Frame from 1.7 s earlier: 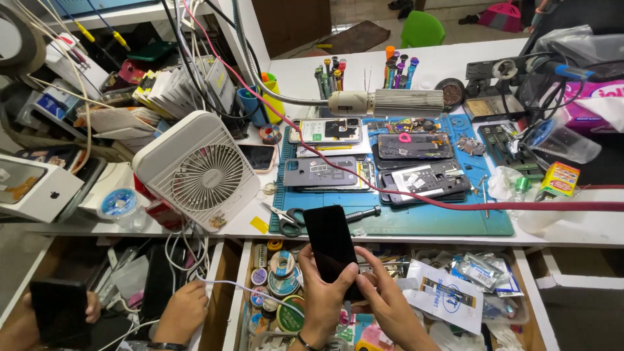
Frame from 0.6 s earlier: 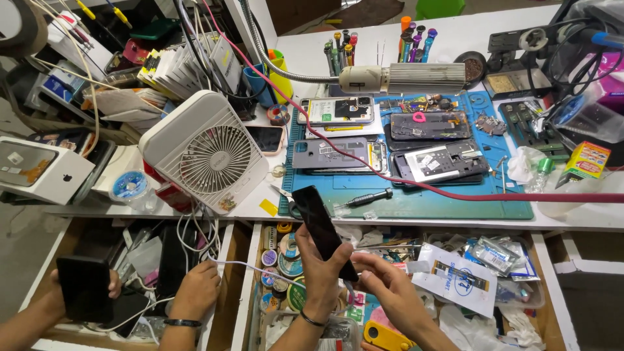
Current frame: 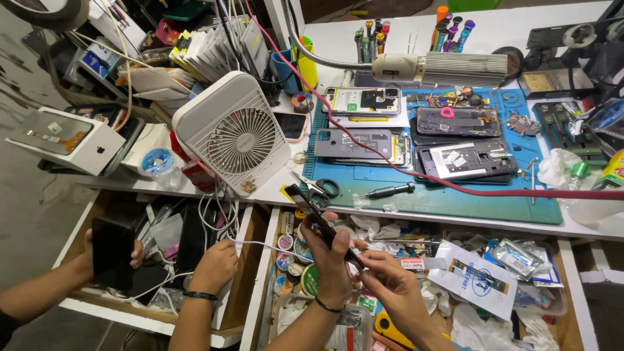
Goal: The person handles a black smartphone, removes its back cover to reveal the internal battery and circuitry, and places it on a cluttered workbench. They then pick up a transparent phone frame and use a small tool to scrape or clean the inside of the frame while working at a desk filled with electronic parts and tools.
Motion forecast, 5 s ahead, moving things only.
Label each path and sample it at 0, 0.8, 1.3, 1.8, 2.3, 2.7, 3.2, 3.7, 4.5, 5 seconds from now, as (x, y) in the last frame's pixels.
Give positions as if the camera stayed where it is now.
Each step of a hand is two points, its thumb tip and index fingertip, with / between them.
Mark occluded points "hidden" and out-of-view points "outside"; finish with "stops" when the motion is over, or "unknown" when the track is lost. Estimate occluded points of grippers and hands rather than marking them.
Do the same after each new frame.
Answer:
black smartphone with exposed battery: (327, 229) (363, 241) (343, 237) (356, 228) (355, 231) (349, 228) (357, 234) (382, 243) (387, 244) (386, 245)
left hand: (345, 230)/(325, 218) (392, 248)/(360, 228) (363, 239)/(341, 224) (380, 240)/(356, 217) (367, 236)/(353, 218) (362, 234)/(350, 220) (373, 239)/(357, 225) (401, 263)/(383, 228) (407, 266)/(386, 228) (406, 265)/(386, 228)
right hand: (362, 279)/(353, 259) (392, 289)/(390, 276) (378, 282)/(369, 263) (401, 270)/(392, 258) (417, 275)/(388, 265) (415, 280)/(401, 264) (411, 278)/(404, 268) (400, 244)/(403, 264) (403, 245)/(409, 266) (402, 245)/(407, 266)

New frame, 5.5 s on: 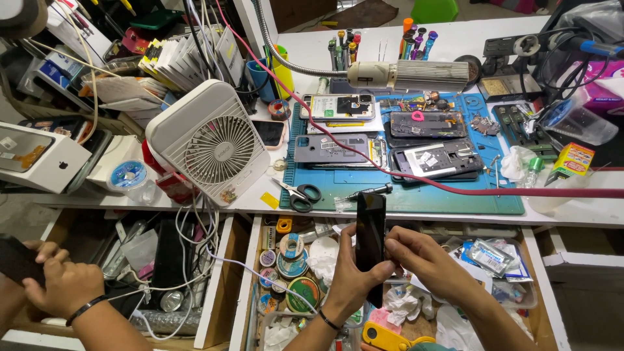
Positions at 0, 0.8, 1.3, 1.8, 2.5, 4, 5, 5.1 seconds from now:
left hand: (391, 264)/(369, 230) (390, 263)/(370, 230) (390, 263)/(369, 229) (397, 257)/(358, 226) (364, 245)/(362, 228) (370, 246)/(360, 224) (365, 241)/(362, 222) (370, 242)/(360, 221)
right hand: (385, 243)/(393, 264) (384, 242)/(392, 264) (385, 242)/(392, 263) (403, 248)/(391, 259) (394, 254)/(402, 267) (390, 252)/(402, 259) (400, 251)/(404, 264) (401, 251)/(403, 264)

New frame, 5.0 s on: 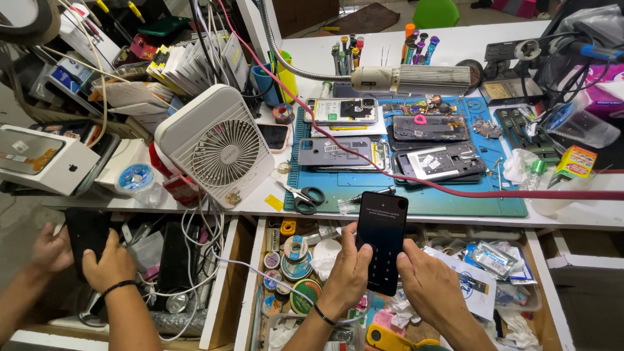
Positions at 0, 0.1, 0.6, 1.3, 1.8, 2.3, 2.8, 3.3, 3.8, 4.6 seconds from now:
black smartphone with exposed battery: (380, 243) (381, 242) (380, 243) (379, 244) (365, 244) (352, 236) (362, 239) (375, 247) (380, 251) (400, 250)
left hand: (367, 243)/(364, 225) (372, 245)/(362, 224) (377, 247)/(363, 227) (400, 271)/(365, 226) (364, 260)/(378, 235) (338, 248)/(380, 231) (351, 252)/(387, 229) (359, 249)/(382, 263) (376, 251)/(357, 271) (388, 249)/(371, 262)
right hand: (402, 254)/(406, 266) (403, 254)/(405, 267) (403, 255)/(404, 267) (404, 258)/(404, 271) (393, 263)/(374, 254) (397, 247)/(391, 247) (383, 268)/(369, 264) (363, 290)/(366, 263) (362, 294)/(365, 273) (373, 291)/(379, 266)

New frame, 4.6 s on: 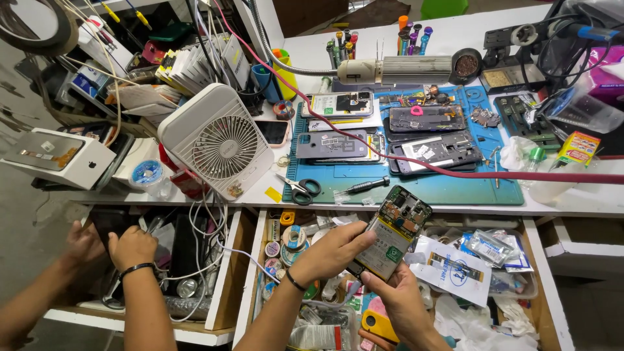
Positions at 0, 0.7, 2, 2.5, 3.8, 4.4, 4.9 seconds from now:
black smartphone with exposed battery: (389, 236) (380, 235) (381, 239) (381, 241) (369, 249) (371, 249) (374, 248)
left hand: (374, 234)/(360, 247) (353, 276)/(353, 232) (342, 275)/(339, 257) (346, 278)/(343, 258) (360, 264)/(340, 218) (365, 283)/(339, 235) (356, 313)/(343, 235)
right hand: (363, 275)/(372, 253) (353, 272)/(363, 253) (361, 261)/(365, 249) (355, 270)/(366, 252) (342, 287)/(352, 265) stops

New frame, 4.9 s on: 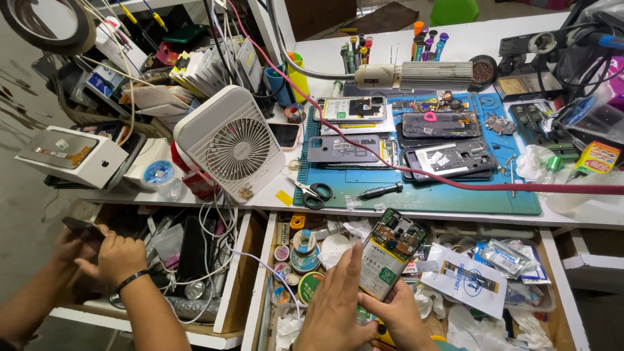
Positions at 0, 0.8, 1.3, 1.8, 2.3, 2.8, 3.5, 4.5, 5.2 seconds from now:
black smartphone with exposed battery: (388, 255) (412, 248) (391, 260) (373, 258) (371, 257) (373, 248) (368, 229) (382, 225) (434, 222)
left hand: (370, 322)/(359, 242) (368, 297)/(354, 238) (372, 321)/(362, 246) (347, 304)/(354, 236) (352, 296)/(351, 229) (360, 298)/(349, 222) (333, 268)/(305, 205) (341, 265)/(333, 225) (317, 295)/(319, 259)
right hand: (357, 292)/(367, 274) (378, 278)/(389, 265) (357, 289)/(363, 274) (341, 282)/(348, 274) (357, 267)/(359, 278) (357, 281)/(356, 282) (356, 256)/(356, 240) (351, 260)/(369, 240) (398, 246)/(418, 234)

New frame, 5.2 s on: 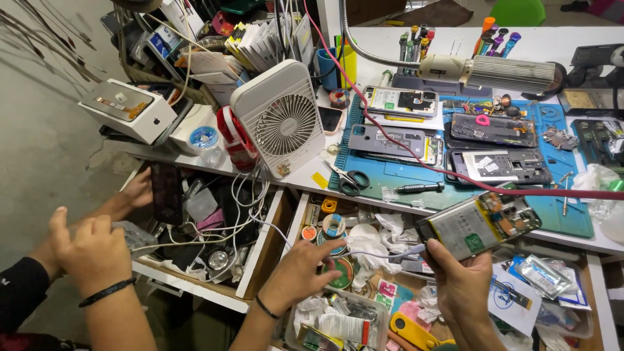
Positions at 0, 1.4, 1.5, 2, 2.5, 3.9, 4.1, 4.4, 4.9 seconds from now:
black smartphone with exposed battery: (478, 225) (448, 220) (446, 220) (438, 234) (432, 239) (403, 247) (403, 246) (395, 248) (387, 248)
white charging cable: (317, 256) (294, 277) stops
black-handled scissors: (347, 178) (347, 178) (347, 178) (347, 178) (347, 178) (357, 182) (356, 182) (385, 171) (507, 195)
left hand: (342, 279)/(349, 244) (272, 162)/(255, 138) (270, 163)/(257, 144) (372, 207)/(365, 184) (359, 211)/(357, 191) (355, 200)/(361, 178) (354, 199)/(359, 178) (383, 189)/(398, 160) (550, 221)/(557, 216)
right hand: (435, 243)/(457, 236) (408, 243)/(431, 233) (406, 242)/(429, 233) (399, 259)/(424, 244) (394, 257)/(424, 250) (376, 277)/(393, 259) (375, 275)/(392, 259) (367, 277)/(384, 259) (243, 290)/(247, 285)

